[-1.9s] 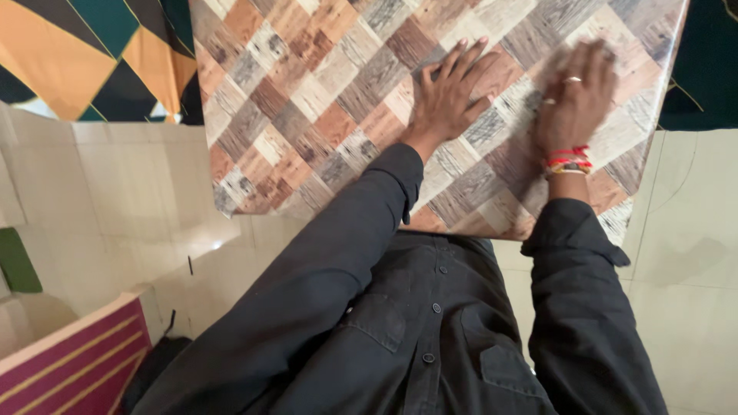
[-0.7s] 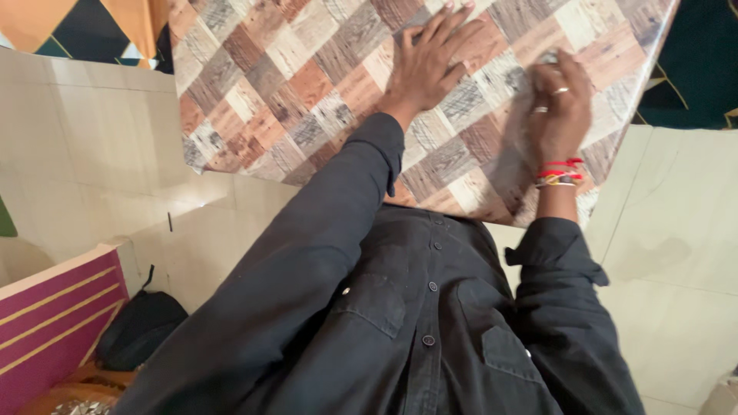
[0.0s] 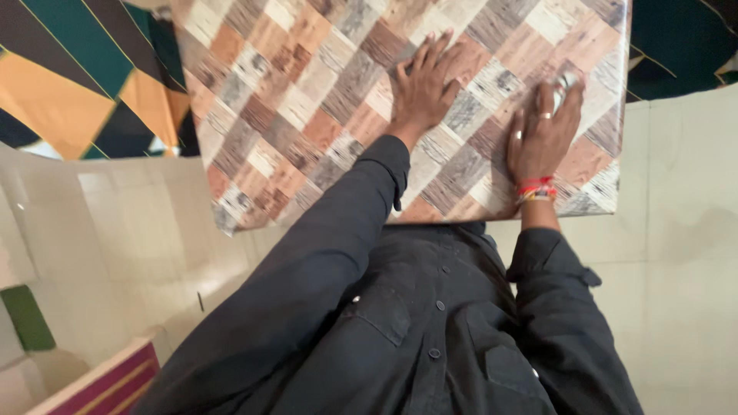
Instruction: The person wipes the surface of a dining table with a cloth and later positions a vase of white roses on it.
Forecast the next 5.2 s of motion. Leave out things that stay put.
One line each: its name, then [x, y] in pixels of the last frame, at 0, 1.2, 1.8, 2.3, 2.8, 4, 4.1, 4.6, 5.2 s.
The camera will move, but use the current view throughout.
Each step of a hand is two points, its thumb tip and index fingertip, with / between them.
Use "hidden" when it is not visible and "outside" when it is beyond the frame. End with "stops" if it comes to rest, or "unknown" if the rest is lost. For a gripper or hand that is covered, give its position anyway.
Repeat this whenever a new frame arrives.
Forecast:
small white cloth: [562, 88] [589, 51] [509, 32] [534, 8] [554, 52] [570, 100] [573, 104] [563, 113] [528, 123]
left hand: [456, 81]/[460, 43] [462, 76]/[464, 43] [460, 73]/[462, 34] [463, 75]/[463, 37] [463, 75]/[466, 36] [444, 82]/[444, 44] [444, 85]/[444, 49] [425, 79]/[418, 54] [432, 101]/[402, 78]
right hand: [520, 116]/[543, 87] [571, 70]/[579, 53] [510, 56]/[507, 37] [506, 44]/[519, 12] [535, 81]/[543, 53] [548, 117]/[553, 98] [552, 118]/[561, 101] [547, 128]/[551, 114] [515, 141]/[519, 125]

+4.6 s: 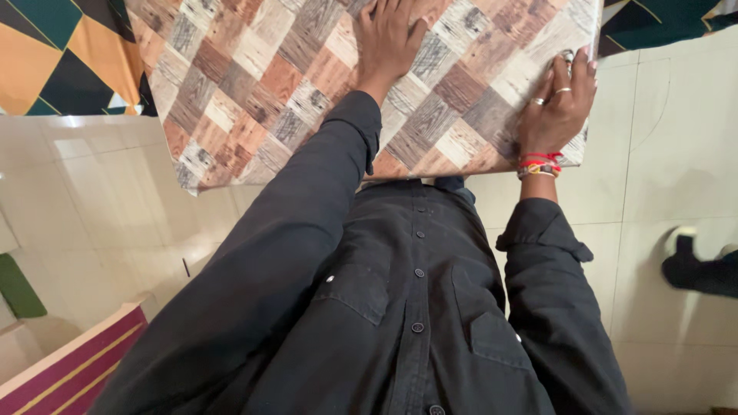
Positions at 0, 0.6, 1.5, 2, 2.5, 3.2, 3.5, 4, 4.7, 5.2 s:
small white cloth: [568, 58] [528, 69] [515, 84] [497, 80] [565, 42] outside outside outside [531, 43] [523, 21]
left hand: [421, 22]/outside [427, 47]/[395, 19] [464, 64]/[449, 27] [458, 62]/[453, 34] unknown
right hand: [550, 76]/[555, 60] [514, 90]/[519, 72] [501, 106]/[507, 85] [489, 105]/[490, 79] [545, 66]/[546, 40] outside [580, 3]/outside [561, 25]/outside [514, 77]/[529, 41] [509, 54]/[524, 21]

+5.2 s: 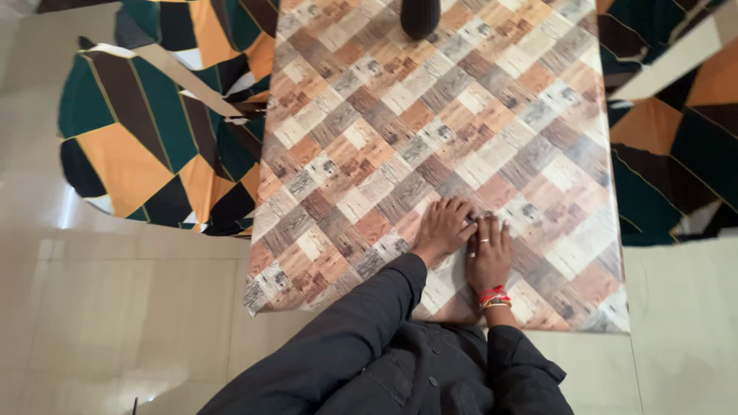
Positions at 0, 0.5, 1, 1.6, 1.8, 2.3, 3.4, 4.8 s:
small white cloth: [484, 217] [538, 197] [564, 195] [510, 181] [576, 158] [489, 171] [443, 197] hidden
left hand: [475, 226]/[469, 213] [471, 212]/[463, 210] [475, 203]/[467, 202] [476, 198]/[466, 196] [475, 197]/[465, 195] [473, 192]/[464, 188] [422, 203]/[419, 198] [396, 178]/[388, 176]
right hand: [477, 236]/[484, 217] [528, 214]/[530, 194] [558, 217]/[554, 198] [522, 205]/[512, 184] [566, 183]/[559, 162] [490, 191]/[478, 178] [422, 225]/[428, 197] [413, 158]/[398, 146]

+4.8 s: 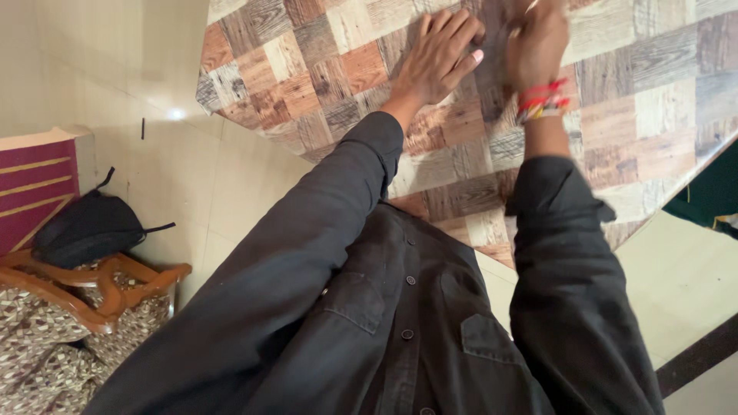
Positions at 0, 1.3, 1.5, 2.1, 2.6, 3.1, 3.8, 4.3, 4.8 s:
small white cloth: hidden [521, 82] [520, 84] [660, 22] [559, 15] [512, 72] [535, 147] [488, 126] [548, 91]
left hand: [481, 54]/[470, 41] [487, 24]/[489, 14] [508, 9]/[501, 3] [514, 82]/[489, 70] [513, 87]/[488, 69] [479, 66]/[469, 56] [486, 57]/[480, 57] [492, 37]/[482, 39] [481, 64]/[476, 54]
right hand: [523, 23]/outside [493, 114]/[502, 85] [496, 113]/[502, 82] [628, 68]/[650, 26] [540, 60]/[540, 26] [487, 92]/[500, 70] [505, 149]/[529, 133] [463, 133]/[481, 112] [518, 97]/[537, 80]

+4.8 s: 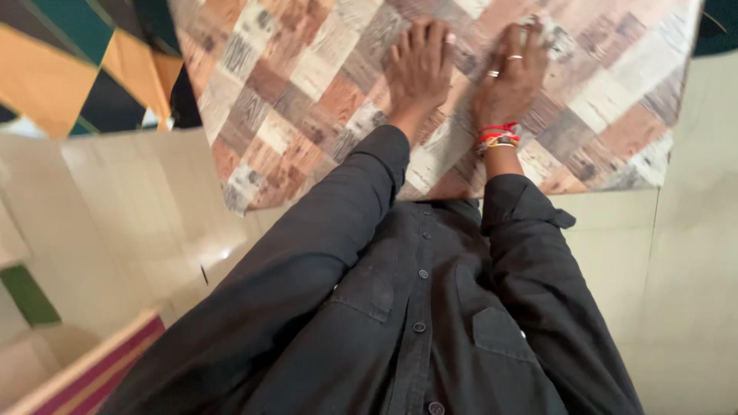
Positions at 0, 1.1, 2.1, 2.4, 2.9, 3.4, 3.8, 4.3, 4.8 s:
small white cloth: [530, 25] outside [610, 61] [519, 51] outside outside outside outside outside
left hand: [452, 39]/[443, 33] [499, 57]/[478, 34] outside outside [478, 19]/outside [496, 10]/outside [526, 6]/outside outside outside
right hand: [503, 47]/[513, 22] outside [564, 78]/[601, 54] [490, 69]/[512, 43] [476, 2]/outside outside outside outside [622, 15]/outside

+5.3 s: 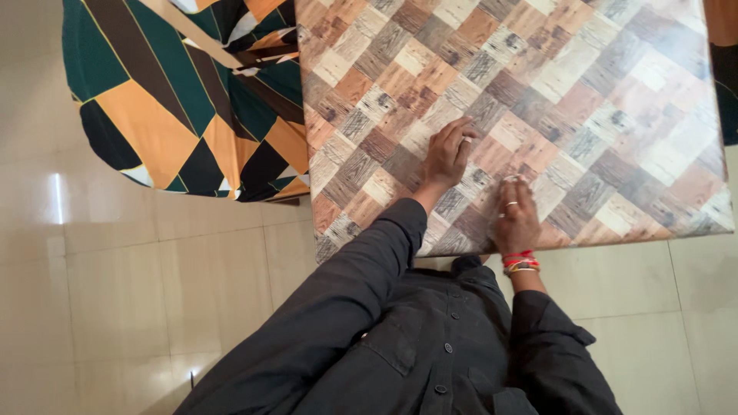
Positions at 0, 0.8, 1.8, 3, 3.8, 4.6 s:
small white cloth: [514, 181] hidden [536, 117] [494, 54] [486, 58] [477, 67]
left hand: [469, 141]/[474, 130] [477, 143]/[463, 120] [507, 127]/[489, 112] outside outside [428, 110]/[429, 78]
right hand: [506, 199]/[507, 180] [543, 122]/[539, 109] [522, 142]/[525, 118] [487, 60]/[493, 45] [481, 62]/[486, 48] [462, 88]/[469, 67]

